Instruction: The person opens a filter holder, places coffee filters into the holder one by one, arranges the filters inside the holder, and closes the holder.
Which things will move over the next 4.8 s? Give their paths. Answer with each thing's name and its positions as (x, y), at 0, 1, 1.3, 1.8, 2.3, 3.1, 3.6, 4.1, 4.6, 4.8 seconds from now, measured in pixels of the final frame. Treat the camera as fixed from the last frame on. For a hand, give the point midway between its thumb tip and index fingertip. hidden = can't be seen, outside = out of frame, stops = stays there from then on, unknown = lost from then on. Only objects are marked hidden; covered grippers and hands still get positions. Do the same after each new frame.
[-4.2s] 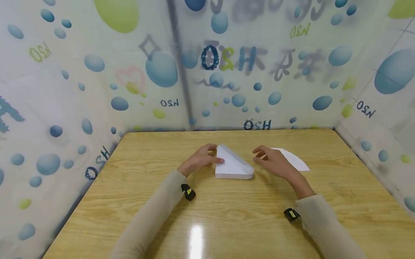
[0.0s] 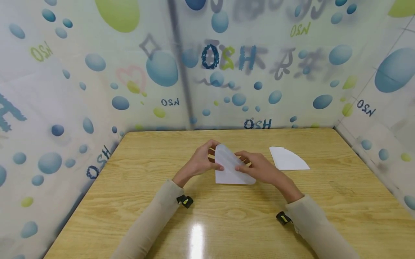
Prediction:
left hand: (220, 157) (222, 162) (222, 164) (223, 168) stops

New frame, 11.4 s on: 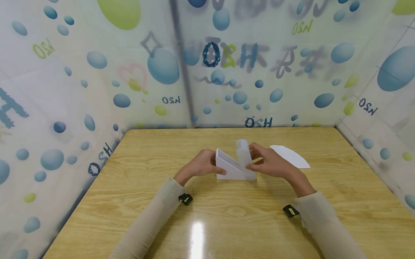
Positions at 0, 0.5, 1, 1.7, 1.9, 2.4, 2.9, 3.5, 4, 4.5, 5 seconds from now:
right hand: (242, 160) (242, 160) (244, 159) (245, 158) (245, 158) (246, 158) (247, 157) (248, 157) (249, 158) stops

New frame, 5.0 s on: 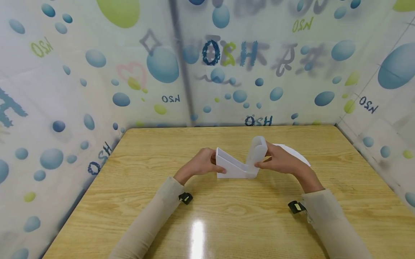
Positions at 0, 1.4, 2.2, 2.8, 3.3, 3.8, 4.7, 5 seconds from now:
right hand: (251, 158) (255, 160) (257, 161) (258, 161) (259, 162) (261, 162) stops

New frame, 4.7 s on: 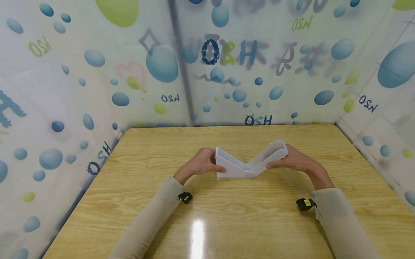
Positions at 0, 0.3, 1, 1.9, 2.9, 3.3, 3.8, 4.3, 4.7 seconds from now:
right hand: (263, 162) (263, 162) (264, 162) (269, 162) (299, 156) (300, 159) (302, 160) (305, 158) (307, 157)

